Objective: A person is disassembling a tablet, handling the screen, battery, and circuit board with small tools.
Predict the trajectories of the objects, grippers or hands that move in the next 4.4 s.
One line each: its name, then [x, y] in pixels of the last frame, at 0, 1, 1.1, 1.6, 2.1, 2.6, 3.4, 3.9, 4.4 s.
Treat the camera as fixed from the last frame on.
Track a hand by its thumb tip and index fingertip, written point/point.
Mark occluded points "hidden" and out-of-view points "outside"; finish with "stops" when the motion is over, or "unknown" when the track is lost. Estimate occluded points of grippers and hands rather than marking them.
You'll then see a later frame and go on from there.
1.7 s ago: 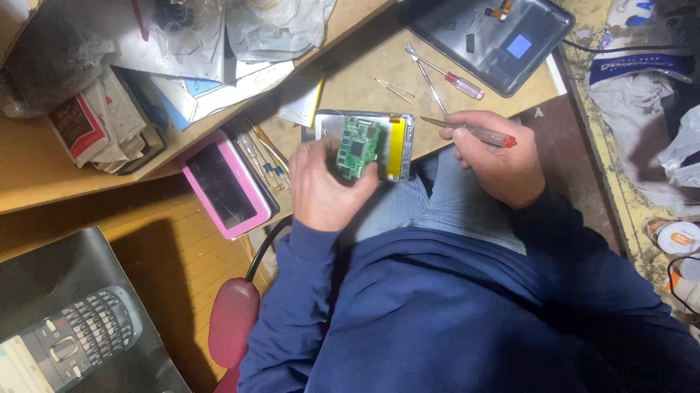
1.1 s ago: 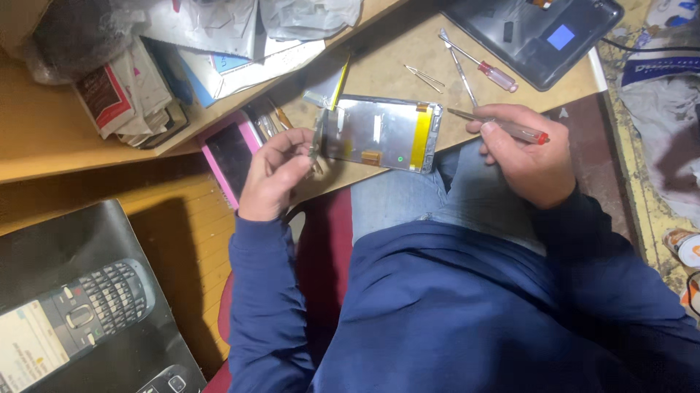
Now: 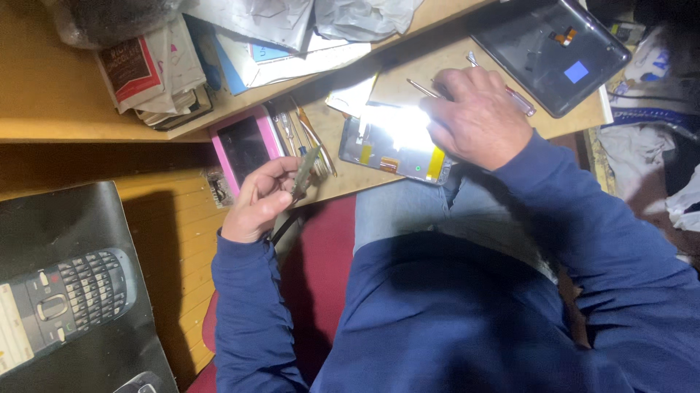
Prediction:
green circuit board: [304, 175] [290, 182] [289, 184] [284, 189] [239, 216] [391, 168] [399, 165] [395, 162] [429, 123]
silver battery with yellow edges: [352, 94] [345, 104] [343, 104] [359, 124] [377, 134] [489, 120] [474, 106] [451, 79] [503, 24]
red-capped precision screwdriver: [424, 90] hidden hidden hidden [443, 92] stops
left hand: [291, 197]/[310, 162] [280, 206]/[297, 176] [282, 207]/[297, 178] [269, 214]/[288, 179] [217, 258]/[257, 198] [396, 207]/[379, 153] [413, 195]/[379, 149] [410, 189]/[378, 143] [435, 150]/[410, 107]
right hand: [431, 125]/[429, 110] [364, 95]/[321, 80] [368, 98]/[325, 81] [378, 146]/[337, 99] [384, 141]/[355, 140] [471, 156]/[492, 92] [473, 135]/[473, 83] [461, 102]/[446, 63] [510, 43]/[523, 23]

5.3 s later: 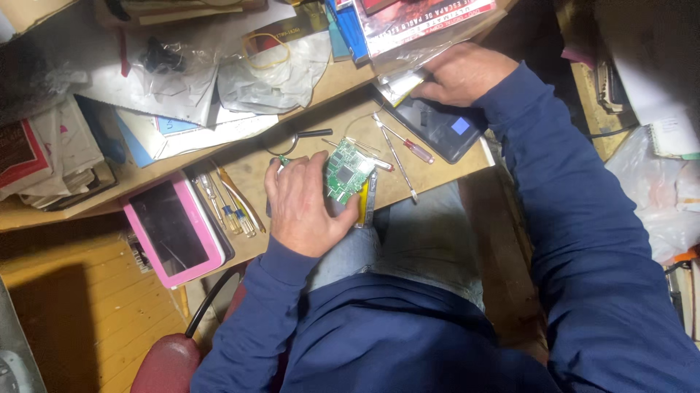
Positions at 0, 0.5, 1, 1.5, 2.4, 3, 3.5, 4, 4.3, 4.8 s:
green circuit board: [348, 172] [339, 202] [308, 215] [318, 207] [297, 192] [273, 189] [291, 228] [311, 264] [331, 258] [296, 209]
silver battery with yellow edges: [402, 84] [404, 125] [360, 183] [366, 181] [359, 178] [359, 178] [356, 178] [374, 185] [405, 180] [364, 188]
left hand: [356, 196]/[326, 156] [347, 226]/[319, 181] [321, 238]/[287, 200] [331, 230]/[297, 195] [274, 194]/[302, 184] [244, 193]/[277, 180] [290, 256]/[285, 216] [319, 287]/[302, 252] [335, 278]/[323, 248] [303, 234]/[289, 197]
right hand: [413, 93]/[429, 82] [401, 147]/[391, 98] [356, 200]/[355, 170] [372, 201]/[371, 176] [421, 156]/[422, 148] [391, 178]/[391, 169] [374, 195]/[363, 154] [393, 212]/[397, 158] [422, 210]/[434, 159] [369, 215]/[380, 176]

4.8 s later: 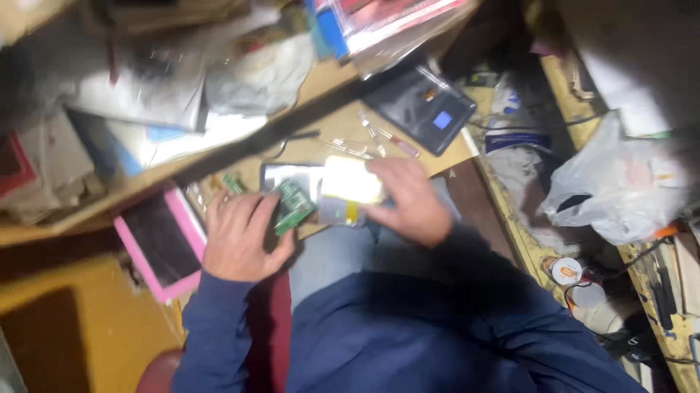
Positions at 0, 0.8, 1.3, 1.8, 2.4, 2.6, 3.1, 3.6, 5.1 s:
green circuit board: [287, 205] [286, 185] [286, 185] [280, 187] stops
black tablet back cover: [419, 105] [419, 97] [414, 114] [413, 126] [403, 121] stops
left hand: [295, 229]/[279, 193] [290, 211]/[280, 178] [295, 210]/[279, 177] [390, 205]/[385, 171] [407, 258]/[406, 249] [403, 243]/[403, 235] [409, 242]/[402, 237] [397, 242]/[396, 239] [399, 250]/[398, 247]
right hand: [358, 207]/[367, 167] [433, 156]/[464, 83] [430, 173]/[462, 105] [420, 189]/[452, 141] [418, 138]/[417, 131] [418, 139]/[419, 132] [395, 174]/[400, 170] [422, 139]/[424, 131] [418, 89]/[421, 85]

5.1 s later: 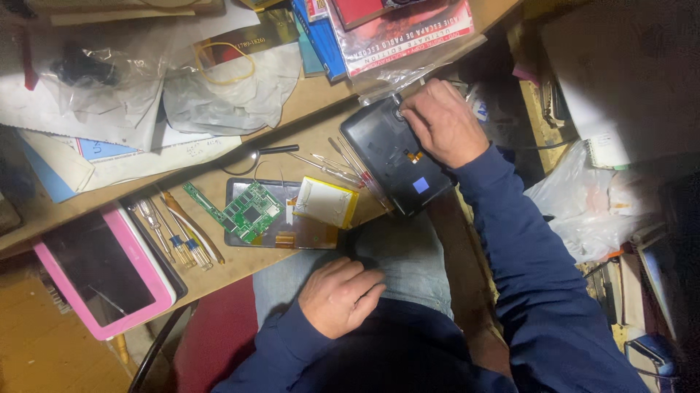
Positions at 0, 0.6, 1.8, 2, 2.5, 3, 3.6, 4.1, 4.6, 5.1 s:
left hand: [382, 285]/[380, 281] [382, 286]/[378, 284] [380, 293]/[379, 285] [381, 291]/[376, 289] [379, 288]/[375, 285] [378, 289]/[376, 285] [377, 294]/[374, 285] [394, 243]/[388, 241] [410, 215]/[395, 176] [404, 218]/[394, 184]
right hand: [405, 111]/[409, 108] [407, 110]/[404, 107] [393, 147]/[399, 146] [393, 144]/[403, 147] [401, 113]/[403, 109] [408, 113]/[403, 104] [388, 158]/[387, 154] [381, 158]/[392, 156] [398, 141]/[401, 141] [397, 105]/[400, 107]

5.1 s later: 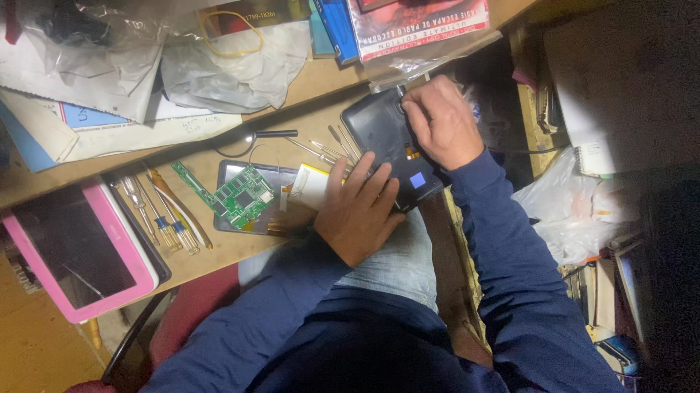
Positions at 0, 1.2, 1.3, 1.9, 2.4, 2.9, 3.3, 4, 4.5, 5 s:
green circuit board: [244, 196] [244, 196] [244, 196] [243, 196] [244, 197] [203, 206] [175, 205] [168, 209] stops
silver battery with yellow edges: [312, 187] [312, 187] [309, 195] [322, 195] [345, 198] [332, 197] [272, 192] [280, 194] stops
tablet screen panel: [276, 201] [276, 201] [276, 201] [276, 201] [276, 201] [276, 201] [276, 201] [276, 201] [282, 207] [305, 246]
left hand: [404, 215]/[397, 180] [287, 274]/[277, 260] [274, 271]/[261, 254] [257, 219]/[232, 173] [258, 222]/[233, 166] [207, 235]/[191, 176] [176, 231]/[162, 182] [269, 243]/[264, 204] [289, 249]/[283, 212] [272, 257]/[277, 234]
right hand: [406, 101]/[408, 102] [333, 225]/[336, 196] [328, 221]/[329, 191] [329, 219]/[340, 176] [343, 222]/[357, 176] [345, 219]/[348, 168] [289, 205]/[281, 160] [338, 236]/[341, 208] [332, 259]/[318, 244] [350, 302]/[331, 291]

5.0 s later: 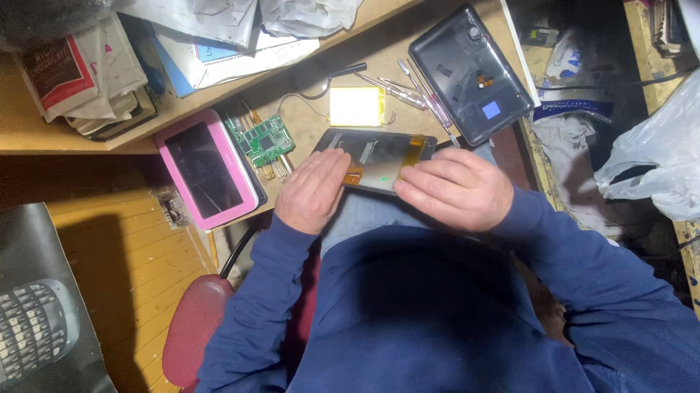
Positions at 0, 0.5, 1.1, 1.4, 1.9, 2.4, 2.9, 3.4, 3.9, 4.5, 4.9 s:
tablet screen panel: [374, 160] [384, 175] [347, 147] [348, 163] [350, 171] [342, 190] [351, 203] [351, 197] [355, 199] [368, 186] [365, 187]
left hand: [346, 178]/[349, 155] [340, 193]/[349, 169] [372, 173]/[314, 117] [379, 195]/[326, 134] [338, 176]/[324, 147] [337, 201]/[328, 135] [313, 197]/[385, 179] [297, 195]/[396, 176] [314, 194]/[396, 174] [355, 181]/[337, 153] [318, 174]/[334, 168]
right hand: [413, 197]/[395, 189] [417, 199]/[431, 101] [380, 146]/[378, 136] [375, 169]/[375, 159] [383, 166]/[376, 157] [345, 207]/[335, 184] [391, 147]/[387, 136] [391, 136]/[384, 135] [391, 134]/[382, 133] [395, 127]/[391, 124] [391, 131]/[385, 127]

